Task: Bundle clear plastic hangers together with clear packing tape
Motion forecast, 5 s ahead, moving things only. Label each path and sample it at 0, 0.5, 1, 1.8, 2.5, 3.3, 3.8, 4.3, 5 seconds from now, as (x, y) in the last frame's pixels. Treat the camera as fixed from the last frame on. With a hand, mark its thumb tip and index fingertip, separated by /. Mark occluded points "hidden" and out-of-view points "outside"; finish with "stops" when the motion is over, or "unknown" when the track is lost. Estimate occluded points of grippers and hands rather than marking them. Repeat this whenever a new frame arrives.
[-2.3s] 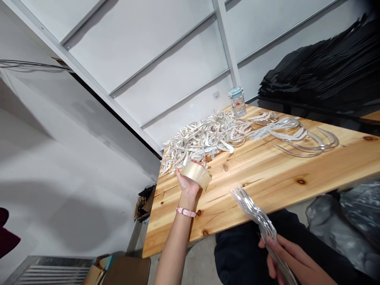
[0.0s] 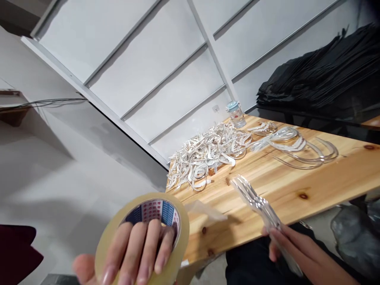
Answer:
roll of clear packing tape: (144, 239) (191, 244) (244, 235) (250, 250) (241, 249) (241, 247) (245, 264) (243, 276) hidden
bunch of clear plastic hangers: (267, 215) (250, 195) stops
left hand: (95, 253)/outside (163, 212)/(178, 229) unknown
right hand: (270, 229)/(270, 253) (261, 218)/(255, 187) (259, 260)/(251, 225) (266, 283)/(258, 241) (259, 277)/(241, 242) (254, 271)/(242, 242) outside/(247, 266) outside/(244, 274) unknown

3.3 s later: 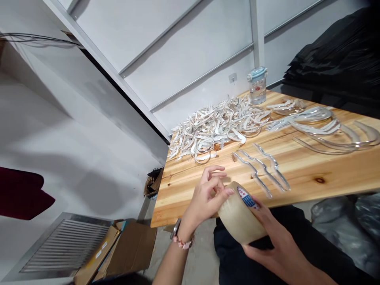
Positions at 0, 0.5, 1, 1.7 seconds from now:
roll of clear packing tape: (242, 214) (243, 228) (240, 236) hidden
left hand: (232, 192)/(222, 195) (234, 185)/(255, 196) (239, 185)/(256, 190) (210, 198)/(227, 211)
right hand: (247, 233)/(242, 210) (254, 249)/(245, 230) (248, 251)/(240, 235) unknown

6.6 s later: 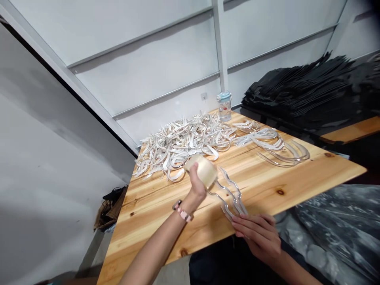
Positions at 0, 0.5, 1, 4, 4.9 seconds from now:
roll of clear packing tape: (203, 170) (220, 185) (203, 165) (218, 170) (196, 159)
bunch of clear plastic hangers: (232, 201) (241, 207) (232, 199) (234, 201) (228, 198)
left hand: (205, 168)/(219, 169) (202, 168)/(211, 167) (195, 160)/(205, 162) (206, 161)/(220, 167) (183, 147)/(196, 148)

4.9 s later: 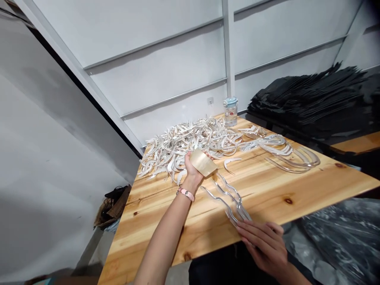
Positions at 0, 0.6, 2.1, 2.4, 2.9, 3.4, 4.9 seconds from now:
bunch of clear plastic hangers: (234, 204) (241, 201) (233, 199) (235, 200) (240, 198) (237, 200) (234, 199)
right hand: (245, 234)/(238, 229) (262, 223)/(253, 213) (241, 210)/(236, 201) (239, 217)/(237, 202) (232, 219)/(238, 198) (239, 217)/(237, 202) (237, 217)/(235, 196)

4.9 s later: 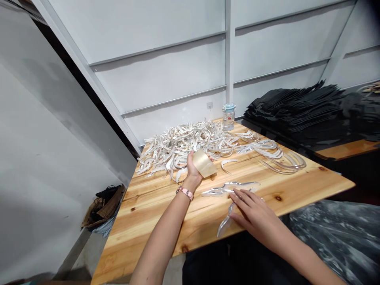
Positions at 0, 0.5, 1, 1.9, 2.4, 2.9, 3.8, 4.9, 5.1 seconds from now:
bunch of clear plastic hangers: (230, 196) (234, 195) (238, 196) (236, 190) (233, 190) (230, 195) (234, 192) (223, 227) (227, 230)
right hand: (232, 213)/(230, 195) (240, 208)/(238, 192) (248, 210)/(242, 200) (251, 204)/(249, 204) (246, 198)/(245, 198) (238, 198)/(236, 194) (211, 213)/(211, 188) (206, 252)/(206, 243) (212, 265)/(218, 254)

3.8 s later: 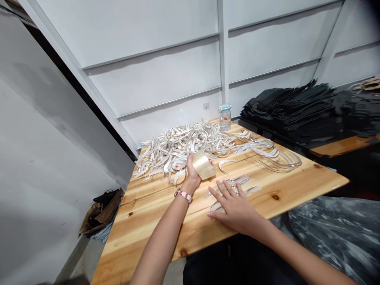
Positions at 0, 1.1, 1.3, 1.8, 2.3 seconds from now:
bunch of clear plastic hangers: (233, 192) (222, 229) (226, 232) (233, 233) (234, 234)
right hand: (210, 215)/(210, 189) (205, 255)/(206, 246) (212, 268)/(218, 257) (259, 243)/(242, 220) (244, 237)/(246, 257)

